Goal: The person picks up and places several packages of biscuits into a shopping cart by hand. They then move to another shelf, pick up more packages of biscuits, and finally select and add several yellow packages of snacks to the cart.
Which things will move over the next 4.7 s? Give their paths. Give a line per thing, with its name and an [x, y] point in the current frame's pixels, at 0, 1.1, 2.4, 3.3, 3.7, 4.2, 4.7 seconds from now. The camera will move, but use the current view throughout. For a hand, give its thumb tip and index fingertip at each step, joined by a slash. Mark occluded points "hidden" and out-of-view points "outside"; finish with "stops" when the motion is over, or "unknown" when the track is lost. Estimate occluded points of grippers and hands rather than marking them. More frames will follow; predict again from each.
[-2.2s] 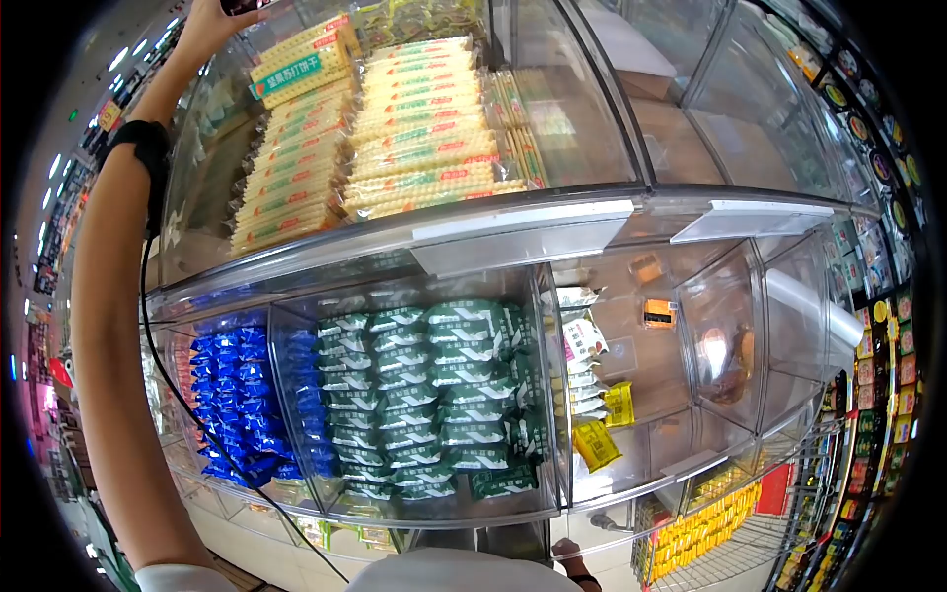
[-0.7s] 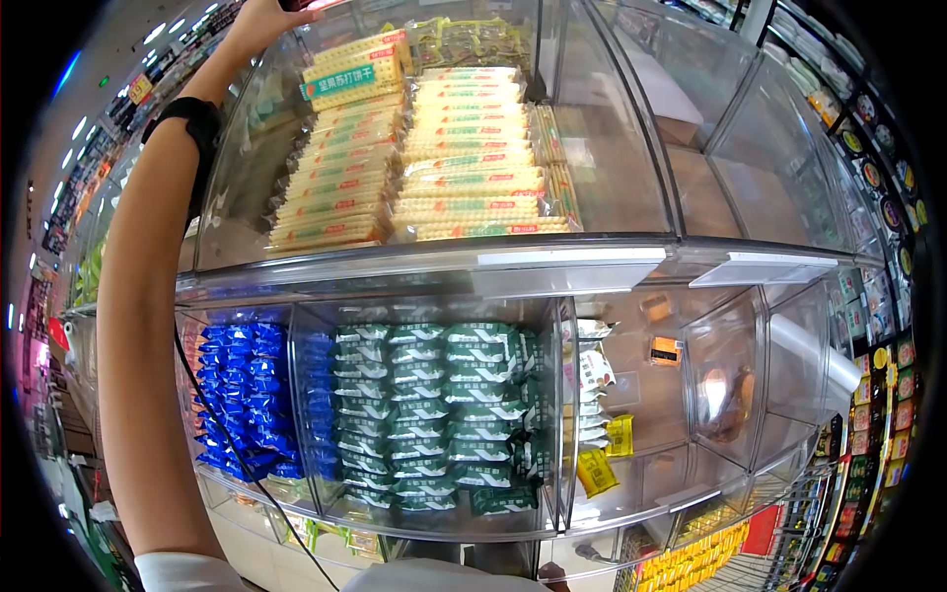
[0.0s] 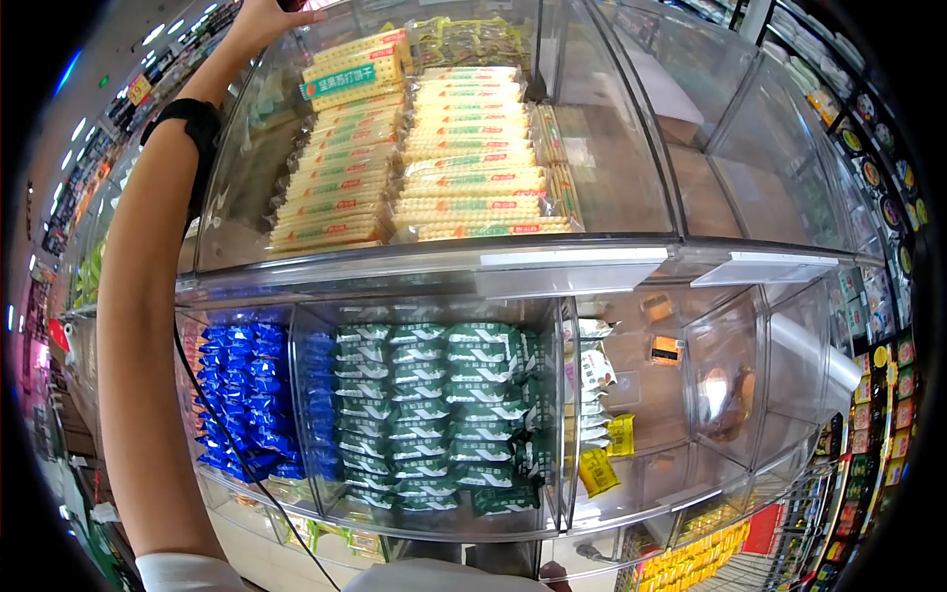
right hand: [536, 567]/[537, 568] [545, 578]/[549, 579] [558, 571]/[565, 568] [612, 577]/[619, 573] [611, 584]/[630, 579] [622, 576]/[632, 574] [627, 574]/[636, 574]

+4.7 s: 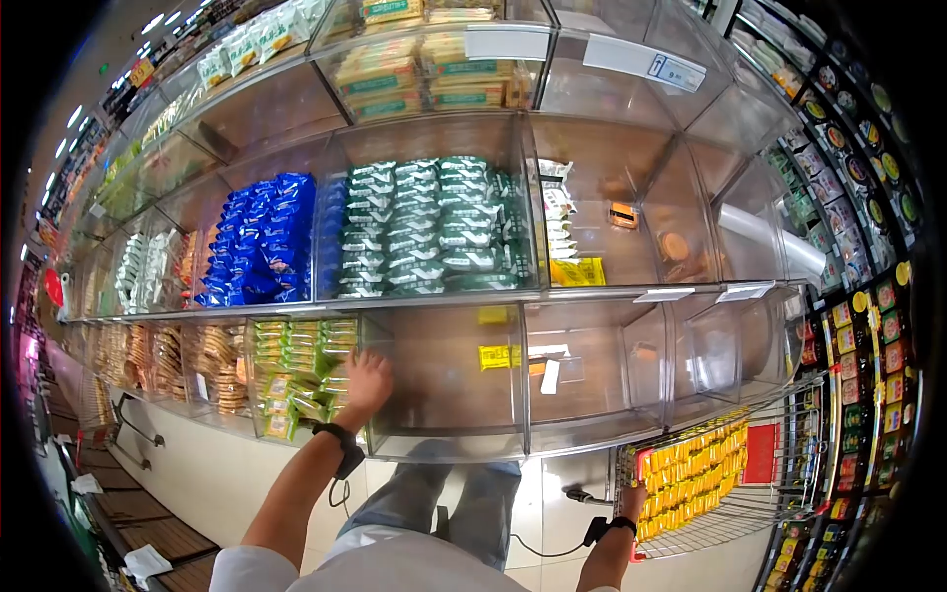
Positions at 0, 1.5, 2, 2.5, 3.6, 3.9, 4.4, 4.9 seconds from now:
wire shopping cart with red trim: [713, 471] [655, 497] stops
right hand: [626, 487]/[635, 487] [557, 463]/[570, 454] [647, 435]/[625, 440] [611, 432]/[619, 443] [611, 428]/[618, 437] stops

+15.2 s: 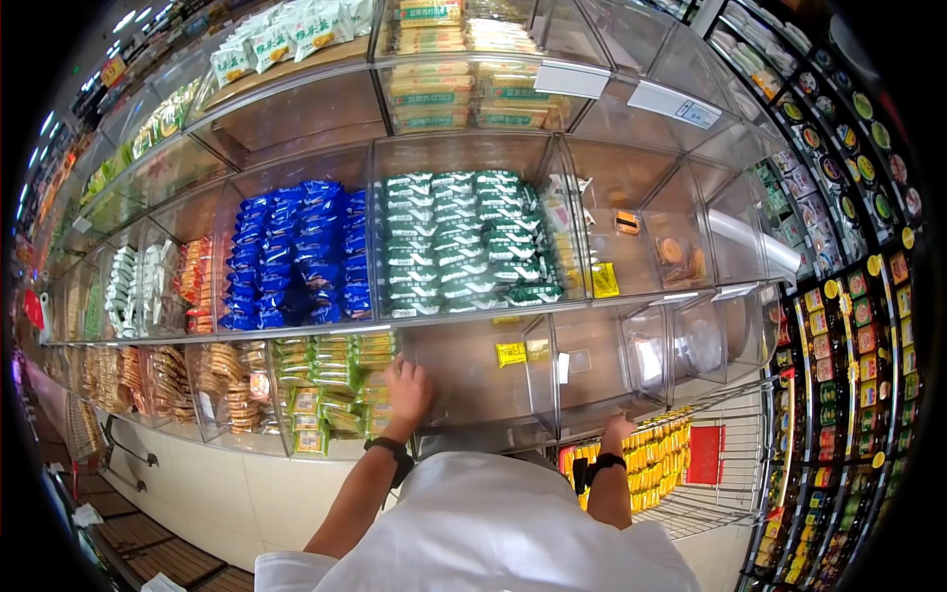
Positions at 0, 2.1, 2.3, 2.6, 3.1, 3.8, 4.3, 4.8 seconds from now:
left hand: [423, 378]/[421, 373] [423, 377]/[420, 372] [422, 377]/[421, 371] [421, 377]/[421, 371] [423, 378]/[420, 372] [423, 377]/[420, 372] [423, 375]/[420, 371] [424, 373]/[412, 351]
right hand: [620, 413]/[628, 419] [620, 414]/[629, 419] [625, 412]/[626, 417] [626, 411]/[626, 417] [627, 412]/[625, 417] [620, 414]/[626, 418] [620, 412]/[629, 420] [640, 425]/[624, 428]

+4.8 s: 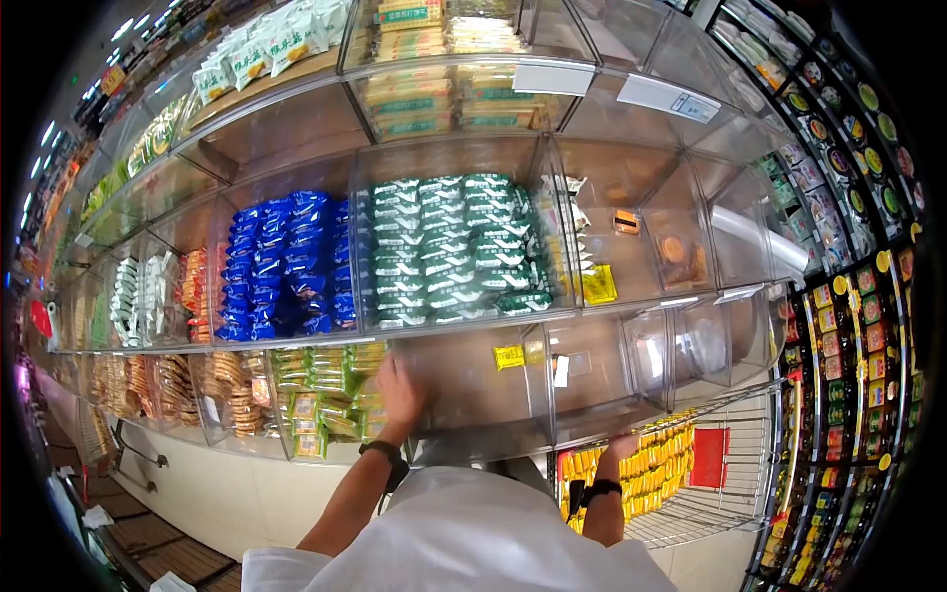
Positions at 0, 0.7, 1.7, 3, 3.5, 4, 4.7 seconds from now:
wire shopping cart with red trim: [666, 474] [660, 471] [642, 484] [649, 475] stops
right hand: [640, 430]/[623, 432] [564, 455]/[565, 468] [539, 474]/[544, 473] [568, 465]/[596, 445] [571, 460]/[593, 449] [570, 455]/[593, 447] [592, 467]/[631, 448]

